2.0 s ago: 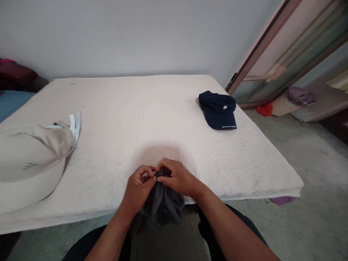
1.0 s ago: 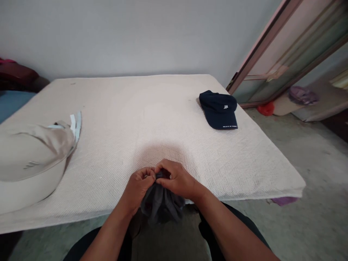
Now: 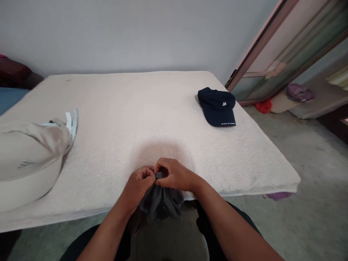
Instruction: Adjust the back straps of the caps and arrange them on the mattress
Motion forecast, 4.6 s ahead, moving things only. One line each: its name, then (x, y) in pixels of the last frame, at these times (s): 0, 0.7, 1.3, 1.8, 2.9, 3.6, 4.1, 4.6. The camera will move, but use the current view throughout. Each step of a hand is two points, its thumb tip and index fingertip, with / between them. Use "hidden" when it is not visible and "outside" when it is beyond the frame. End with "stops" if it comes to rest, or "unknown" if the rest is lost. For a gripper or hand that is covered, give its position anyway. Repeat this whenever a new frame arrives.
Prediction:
gray cap with white lettering: (161, 200) (162, 200) (162, 201) (161, 200) (161, 205) (167, 201) (146, 167) (141, 163)
left hand: (155, 178)/(154, 181) (153, 178)/(151, 180) (155, 175)/(152, 176) (152, 176)/(151, 181) (154, 176)/(154, 180) (159, 191)/(168, 184) (116, 147)/(126, 136) (92, 149)/(102, 137)
right hand: (159, 181)/(158, 175) (159, 175)/(159, 171) (159, 177)/(155, 172) (161, 179)/(155, 173) (164, 172)/(161, 168) (177, 149)/(177, 147) (181, 148)/(179, 151) (180, 161)/(175, 152)

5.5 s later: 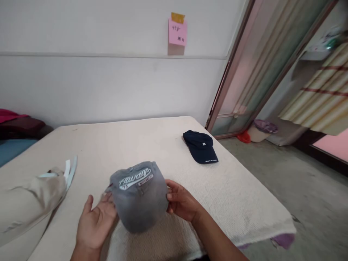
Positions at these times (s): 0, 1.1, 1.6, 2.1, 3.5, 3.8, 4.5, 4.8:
gray cap with white lettering: (139, 194) (173, 148) stops
beige cap: (24, 214) (24, 214) (24, 214) (24, 214) (146, 188) (159, 206) outside outside
left hand: (97, 195)/(110, 185) (113, 199)/(116, 192) (79, 220)/(75, 216) outside (142, 242)/(146, 239) unknown
right hand: (168, 196)/(160, 183) (187, 157)/(190, 156) (184, 170)/(185, 169) (182, 171)/(182, 171) (179, 182)/(166, 184) (182, 190)/(173, 186) (156, 222)/(151, 224) (158, 203)/(150, 212)

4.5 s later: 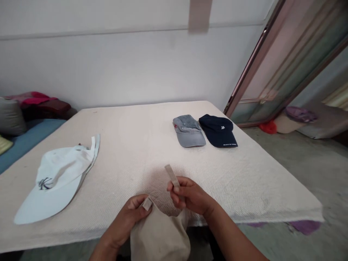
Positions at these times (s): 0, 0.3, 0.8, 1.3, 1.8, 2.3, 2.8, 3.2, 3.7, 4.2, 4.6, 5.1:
beige cap: (160, 233) (164, 236) (163, 240) (163, 242) (163, 243) (163, 245) (163, 245) (163, 245) (163, 244) (163, 245) (163, 246) (164, 247)
left hand: (152, 207)/(155, 197) (152, 203)/(156, 194) (155, 201)/(158, 199) (155, 201)/(157, 201) (156, 203)/(159, 200) (156, 203)/(160, 200) (156, 204)/(158, 199) (155, 203)/(158, 199) (155, 204)/(157, 199) (155, 205)/(157, 200) (155, 205)/(157, 202) (156, 208)/(159, 207)
right hand: (175, 187)/(171, 189) (177, 172)/(169, 179) (169, 188)/(172, 200) (168, 190)/(174, 199) (169, 192)/(172, 197) (170, 192)/(172, 197) (167, 198)/(170, 202) (169, 195)/(170, 197) (168, 198)/(170, 200) (166, 201)/(168, 204) (169, 204)/(171, 205) (169, 205)/(170, 206)

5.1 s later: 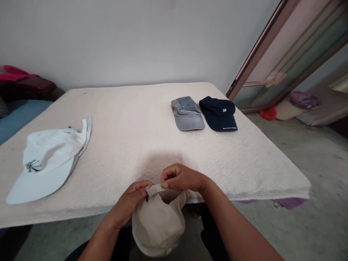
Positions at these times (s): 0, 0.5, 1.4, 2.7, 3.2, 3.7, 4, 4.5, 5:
left hand: (150, 188)/(154, 188) (151, 189)/(155, 187) (155, 191)/(159, 190) (151, 190)/(148, 192) (147, 188)/(144, 193) (149, 190)/(147, 194) (150, 191)/(147, 191) (148, 199)/(154, 189) (155, 197)/(157, 192)
right hand: (163, 186)/(164, 187) (163, 187)/(164, 187) (159, 186)/(157, 186) (156, 186)/(154, 184) (160, 183)/(162, 183) (160, 183)/(163, 184) (160, 184)/(163, 184) (159, 186)/(162, 186) (160, 188)/(160, 186)

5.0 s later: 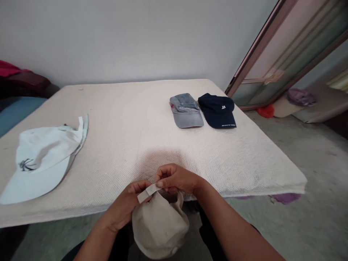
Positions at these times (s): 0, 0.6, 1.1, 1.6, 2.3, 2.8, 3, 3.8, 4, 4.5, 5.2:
beige cap: (160, 223) (159, 225) (158, 224) (159, 225) (152, 216) (164, 196) (160, 191) (127, 132) (135, 104) (155, 107) (150, 111)
left hand: (154, 194)/(155, 189) (152, 193)/(154, 191) (157, 196)/(160, 191) (151, 191)/(159, 193) (134, 178)/(140, 178) (141, 176)/(152, 175) (134, 169)/(144, 168) (105, 158)/(112, 152) (115, 158)/(119, 154) (123, 158)/(120, 157) (82, 174)/(75, 174)
right hand: (159, 185)/(158, 183) (158, 189)/(154, 183) (153, 193)/(152, 188) (152, 191)/(151, 187) (157, 179)/(156, 182) (178, 146)/(177, 150) (177, 145)/(173, 149) (164, 142)/(158, 133) (164, 124)/(161, 117) (168, 115)/(170, 115) (161, 132)/(161, 131)

